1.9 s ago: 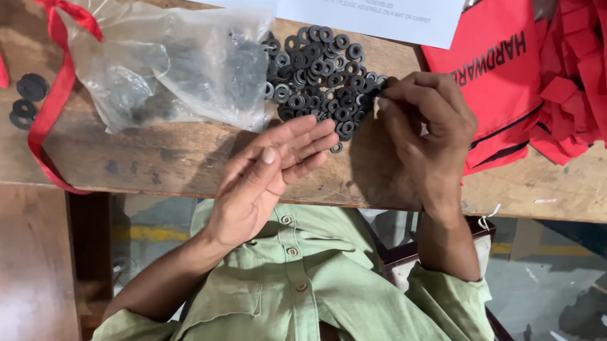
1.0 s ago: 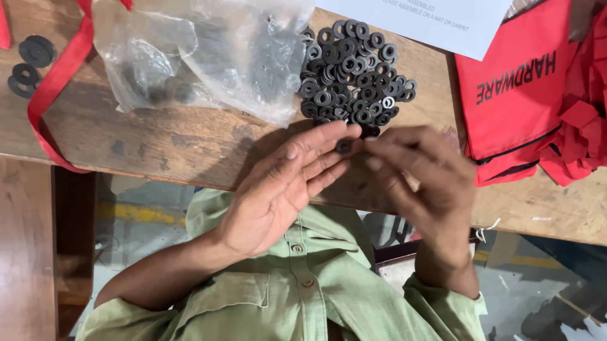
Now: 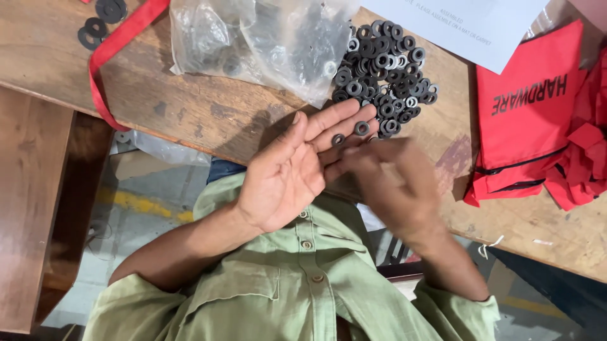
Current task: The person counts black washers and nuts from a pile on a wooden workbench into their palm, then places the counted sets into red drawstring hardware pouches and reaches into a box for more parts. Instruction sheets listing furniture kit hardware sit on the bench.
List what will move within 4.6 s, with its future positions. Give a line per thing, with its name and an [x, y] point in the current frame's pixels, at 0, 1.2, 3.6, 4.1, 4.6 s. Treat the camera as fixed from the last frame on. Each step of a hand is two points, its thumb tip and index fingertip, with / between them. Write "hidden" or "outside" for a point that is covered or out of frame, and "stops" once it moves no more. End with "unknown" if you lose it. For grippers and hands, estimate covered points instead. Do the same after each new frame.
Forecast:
handful of black washers: [349, 137] [346, 132] hidden [268, 174] [248, 219]
right hand: [365, 148]/[365, 148] [390, 155]/[397, 147] unknown

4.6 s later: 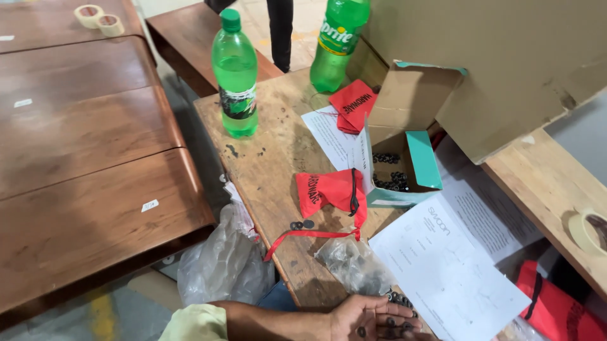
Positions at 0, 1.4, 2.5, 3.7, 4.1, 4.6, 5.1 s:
handful of black washers: [389, 328] [371, 315] [377, 312] [381, 295] [405, 290] [404, 287] [401, 293]
black plastic bag: hidden [425, 186] [450, 245] [496, 273] hidden hidden hidden
left hand: [386, 296]/[410, 313] [372, 292]/[390, 307] [377, 286]/[395, 303] [377, 270]/[395, 288] [393, 257]/[416, 279] [391, 256]/[417, 276] [392, 264]/[417, 285]

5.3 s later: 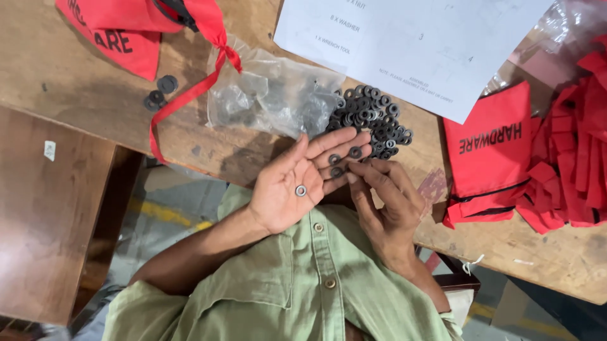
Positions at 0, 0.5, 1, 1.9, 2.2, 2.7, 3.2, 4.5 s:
handful of black washers: [336, 165] [339, 163] [337, 151] [334, 156] [333, 156] [330, 156] [329, 156] [337, 154]
left hand: [300, 133]/[353, 130] [300, 130]/[353, 126] [290, 122]/[346, 113] [289, 125]/[346, 117] [289, 127]/[345, 118] [288, 128]/[342, 120] [284, 129]/[339, 119] [296, 125]/[351, 120]
right hand: [354, 176]/[355, 161] [398, 166]/[407, 152] [410, 163]/[417, 148] [438, 171]/[438, 163] [394, 164]/[399, 152] [445, 158]/[440, 158] [391, 158]/[393, 140] [454, 149]/[436, 150]

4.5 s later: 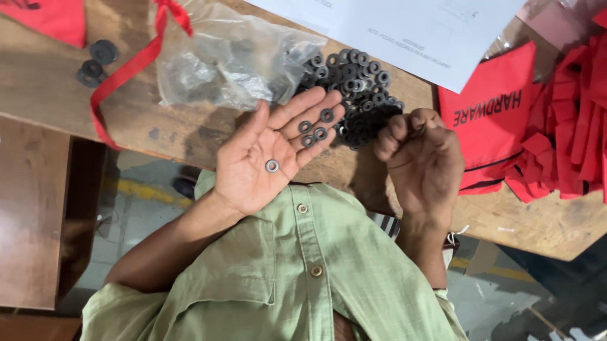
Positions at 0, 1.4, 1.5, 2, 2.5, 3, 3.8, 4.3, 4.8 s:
handful of black washers: [309, 134] [313, 143] [311, 157] [294, 145] [312, 138] [308, 145] [282, 189] [279, 187] [295, 175]
left hand: [260, 101]/[323, 94] [233, 99]/[322, 98] [230, 98]/[324, 97] [253, 108]/[329, 89] [270, 104]/[341, 82] [279, 99]/[348, 84] [271, 129]/[327, 126] [255, 143]/[341, 118] [267, 119]/[344, 108]
right hand: [433, 123]/[415, 125] [403, 150]/[369, 117] [378, 155]/[346, 124] [347, 194]/[325, 142] [291, 178]/[295, 159] [315, 162]/[306, 141] [297, 169]/[293, 158] outside [345, 114]/[341, 112]

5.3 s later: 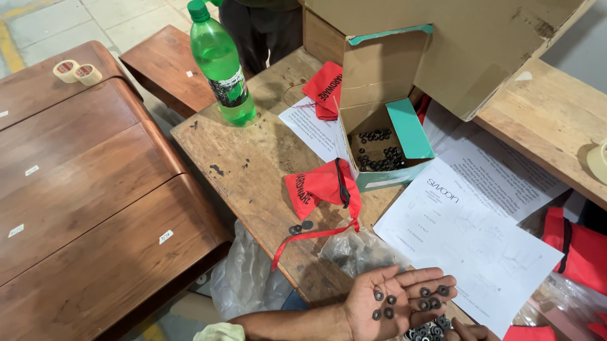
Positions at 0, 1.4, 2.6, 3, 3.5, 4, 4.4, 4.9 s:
handful of black washers: [408, 302] [416, 281] [426, 283] [427, 282] [429, 283] [430, 286] [437, 284] [437, 281]
left hand: [395, 262]/[441, 273] [409, 247]/[448, 257] [423, 249]/[463, 261] [421, 249]/[461, 262] [421, 251]/[460, 264] [425, 254]/[463, 269] [430, 248]/[470, 260] [425, 246]/[463, 252]
right hand: [450, 324]/[455, 326] outside [440, 299]/[466, 281] [411, 304]/[428, 280] [390, 314]/[405, 285] [400, 319]/[414, 302] [500, 338]/[493, 306] [485, 317]/[461, 285]

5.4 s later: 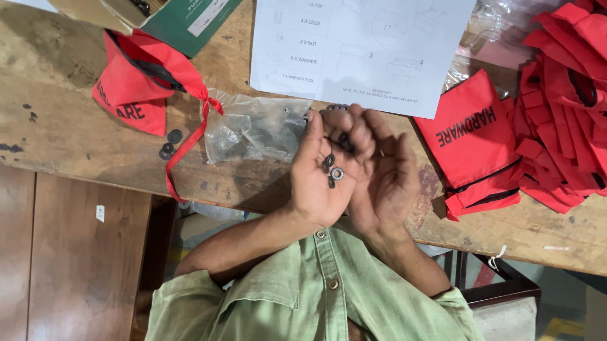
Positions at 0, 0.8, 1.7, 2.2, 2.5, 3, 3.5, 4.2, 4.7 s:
handful of black washers: [337, 161] hidden [418, 155] [431, 169] [460, 185] [440, 161] [437, 150] hidden hidden
red HARDWARE zip pouch: hidden hidden outside [451, 9] [417, 54] [433, 91] [480, 109] [511, 102] [419, 69]
left hand: [308, 117]/[344, 130] [385, 147]/[394, 135] outside unknown
right hand: [406, 139]/[368, 116] [373, 142]/[357, 140] [449, 149]/[432, 133] [463, 165]/[444, 149] [494, 180]/[471, 162] [467, 150]/[438, 133] [470, 137]/[439, 128] [524, 125]/[458, 128] [508, 115]/[453, 123]

